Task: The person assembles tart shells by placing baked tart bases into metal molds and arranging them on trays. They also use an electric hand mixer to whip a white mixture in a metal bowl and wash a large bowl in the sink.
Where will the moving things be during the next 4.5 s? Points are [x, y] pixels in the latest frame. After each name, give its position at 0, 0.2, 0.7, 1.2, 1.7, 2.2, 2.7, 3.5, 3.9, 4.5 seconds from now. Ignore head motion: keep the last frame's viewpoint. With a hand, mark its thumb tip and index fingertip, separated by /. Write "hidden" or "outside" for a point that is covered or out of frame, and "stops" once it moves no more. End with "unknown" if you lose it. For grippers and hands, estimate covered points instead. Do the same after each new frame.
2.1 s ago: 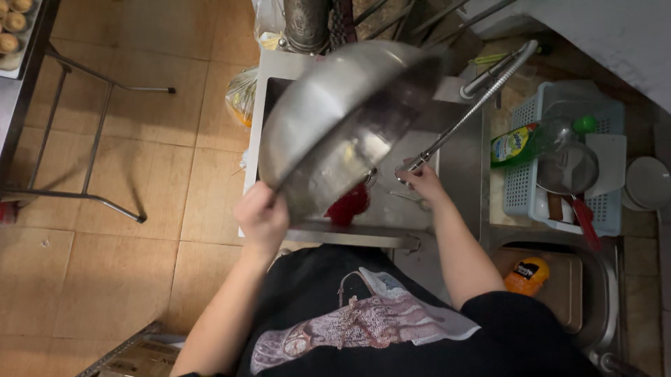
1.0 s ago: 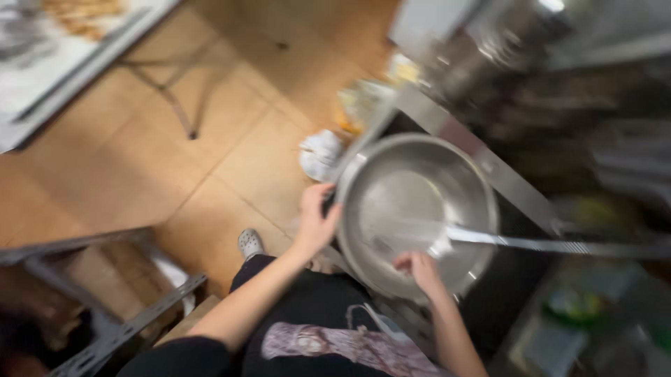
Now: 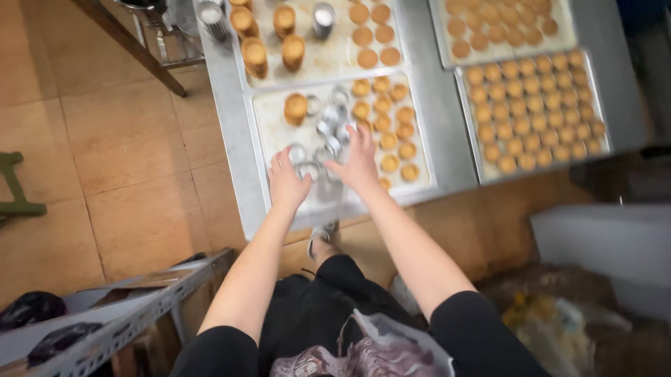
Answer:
bunch of metal tart rings: [302, 163] [298, 144] [287, 161] [332, 187] outside hidden hidden hidden hidden hidden
bunch of metal tart rings: [333, 147] [333, 147] [326, 158] [363, 206] outside hidden hidden hidden hidden hidden
bunch of metal tart rings: hidden hidden [327, 184] [327, 184] [327, 184] [327, 184] [327, 184] [313, 181] [444, 305] hidden
metal tart ring: hidden hidden [357, 135] [357, 135] [357, 135] [357, 135] [357, 135] [362, 136] [479, 361] hidden
left hand: [308, 178]/[287, 148] [302, 173]/[306, 145] [287, 167]/[287, 150] [332, 188]/[333, 176] outside [472, 365]/[471, 359] [339, 195]/[338, 159] [327, 182]/[315, 175] [461, 328]/[460, 311] outside/[525, 375]
right hand: [325, 163]/[345, 125] [313, 156]/[318, 113] [314, 149]/[318, 130] [375, 201]/[393, 193] outside outside [358, 208]/[369, 186] [348, 168]/[350, 148] [471, 357]/[478, 354] outside

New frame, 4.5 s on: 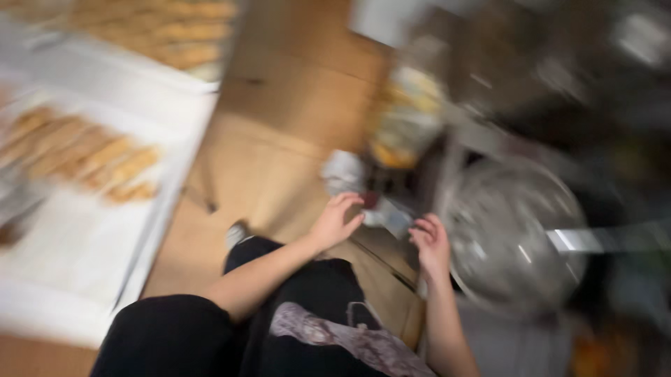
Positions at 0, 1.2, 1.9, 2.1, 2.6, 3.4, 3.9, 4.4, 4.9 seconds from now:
bunch of metal tart rings: hidden [3, 191] [95, 186] [285, 191] [481, 230] hidden hidden hidden hidden
left hand: [362, 218]/[361, 202] [54, 258]/[50, 250] [95, 215]/[96, 203] [236, 179]/[241, 170] [408, 239]/[413, 223] outside outside outside outside
right hand: [409, 233]/[428, 216] [44, 207]/[32, 197] [117, 198]/[121, 195] [287, 198]/[288, 201] [469, 234]/[484, 228] [25, 230]/[23, 205] outside outside outside/[12, 245]

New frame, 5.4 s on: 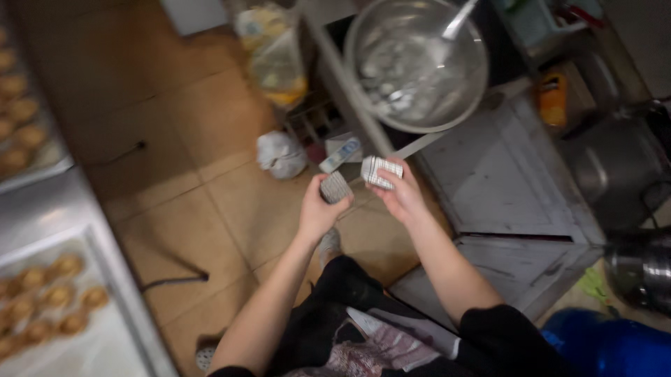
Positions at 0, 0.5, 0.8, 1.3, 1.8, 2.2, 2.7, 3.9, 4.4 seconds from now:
stack of fluted metal molds: [382, 173] [421, 46] hidden hidden hidden hidden hidden hidden hidden
stack of fluted metal molds: [334, 188] [392, 50] hidden hidden hidden hidden hidden hidden hidden
stack of fluted metal molds: outside outside outside outside outside outside [416, 125] hidden hidden
metal tray of tart shells in molds: [23, 110] [23, 110] [23, 110] [23, 110] [23, 110] [23, 110] [23, 110] outside outside
left hand: [352, 202]/[336, 182] [399, 105]/[383, 91] [304, 184]/[292, 169] outside outside outside [293, 229]/[267, 203] [64, 153]/[30, 170] [48, 142]/[38, 169]
right hand: [383, 172]/[388, 159] [429, 105]/[433, 103] [321, 162]/[319, 156] outside outside outside [422, 118]/[412, 118] [46, 33]/[5, 7] [12, 15]/[11, 22]

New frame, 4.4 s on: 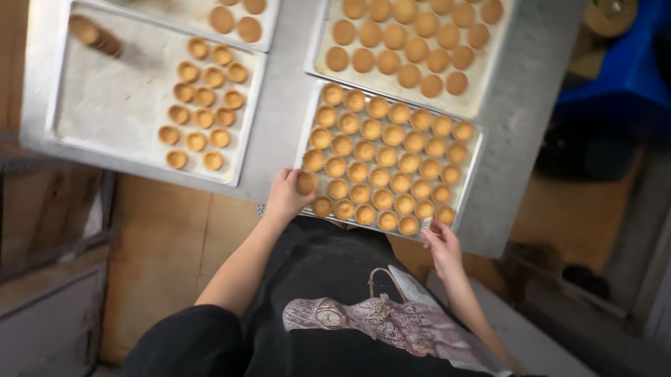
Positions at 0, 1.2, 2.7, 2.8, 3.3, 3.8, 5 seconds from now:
fluted metal tart mold: [306, 183] [123, 109] [124, 110] [124, 110] hidden hidden hidden
fluted metal tart mold: [430, 225] [148, 102] [135, 101] [139, 98] [117, 99] [128, 100] [128, 100]
baked tart shell: [306, 183] [119, 111] [82, 106] stops
left hand: [313, 193]/[301, 172] [125, 121]/[123, 98] [52, 128]/[49, 108] [52, 128]/[50, 107] [58, 129]/[57, 108] [53, 214]/[62, 208] [199, 250]/[200, 245]
right hand: [425, 231]/[429, 221] [148, 116]/[156, 86] [143, 116]/[130, 89] [143, 112]/[135, 85] [124, 118]/[117, 85] [230, 220]/[237, 221] [357, 280]/[357, 287]

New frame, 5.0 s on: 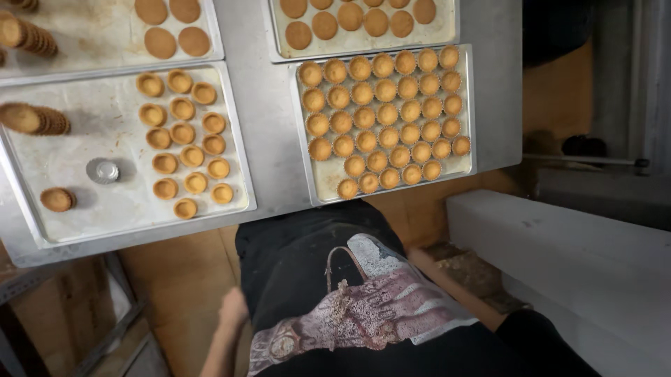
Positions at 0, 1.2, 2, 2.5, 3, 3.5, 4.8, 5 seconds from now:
fluted metal tart mold: hidden [285, 178] [90, 208] [105, 171] stops
fluted metal tart mold: hidden [353, 162] [92, 175] hidden hidden hidden hidden hidden
baked tart shell: hidden hidden [45, 222] [45, 193] hidden hidden hidden hidden
baked tart shell: hidden hidden [117, 165] [170, 167] [112, 192] [47, 202] stops
fluted metal tart mold: hidden hidden hidden hidden hidden hidden [357, 192] [375, 192]
left hand: [245, 284]/[243, 280] [265, 175]/[282, 161] [58, 210]/[55, 202] [72, 188]/[51, 174] [65, 206]/[34, 182] [47, 229]/outside [334, 189]/[333, 169] [345, 187]/[342, 159]
right hand: [399, 241]/[401, 247] [367, 167]/[340, 152] [102, 196]/[90, 159] [138, 187]/[150, 156] [83, 215]/[86, 187] [35, 225]/[16, 195] [350, 198]/[362, 178] [385, 187]/[378, 179]

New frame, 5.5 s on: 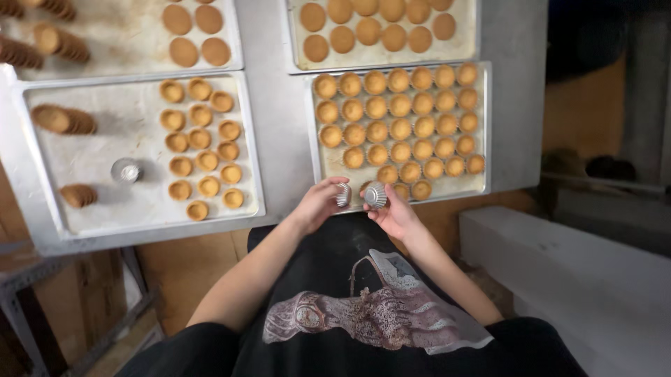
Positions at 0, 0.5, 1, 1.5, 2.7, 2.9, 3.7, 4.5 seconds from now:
fluted metal tart mold: [342, 195] [246, 198] [130, 223] [119, 172] [124, 170] [124, 170] hidden hidden
fluted metal tart mold: [375, 195] [290, 189] [120, 173] hidden hidden hidden hidden hidden
baked tart shell: [280, 200] [201, 217] [112, 236] [99, 189] hidden hidden hidden hidden
baked tart shell: hidden hidden [157, 160] [175, 159] [143, 208] [136, 208] stops
short stack of fluted metal molds: hidden hidden hidden hidden hidden hidden [163, 198] [285, 194]
left hand: [342, 189]/[346, 180] [230, 188]/[251, 184] [100, 215]/[126, 209] [108, 181]/[110, 176] [115, 235]/[102, 220] [107, 231]/[103, 220] [92, 208]/[92, 183] [157, 231]/[156, 217]
right hand: [387, 184]/[370, 187] [292, 175]/[286, 177] [125, 174]/[144, 160] [146, 165]/[164, 158] [131, 204]/[129, 195] [127, 205]/[129, 195] [150, 197]/[158, 186] [271, 199]/[293, 184]

